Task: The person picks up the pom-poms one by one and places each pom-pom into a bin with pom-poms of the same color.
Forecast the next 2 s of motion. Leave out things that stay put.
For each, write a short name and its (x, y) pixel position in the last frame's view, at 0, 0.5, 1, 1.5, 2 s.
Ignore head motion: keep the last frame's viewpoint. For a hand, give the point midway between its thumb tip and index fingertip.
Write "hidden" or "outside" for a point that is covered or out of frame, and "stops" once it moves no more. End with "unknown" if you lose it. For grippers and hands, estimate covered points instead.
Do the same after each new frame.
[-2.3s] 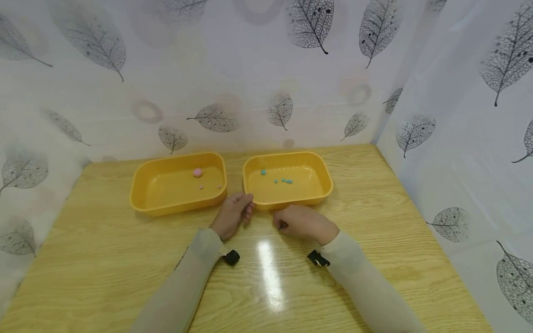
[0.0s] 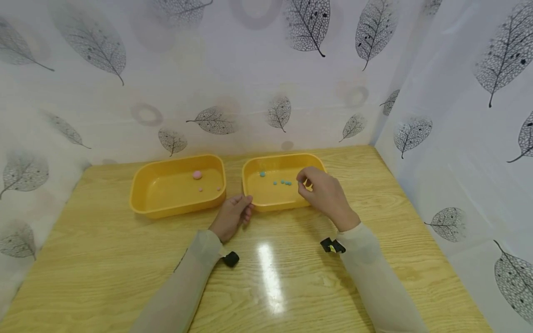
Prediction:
right hand: (299, 183) (297, 179) (298, 159) (298, 169) (296, 174)

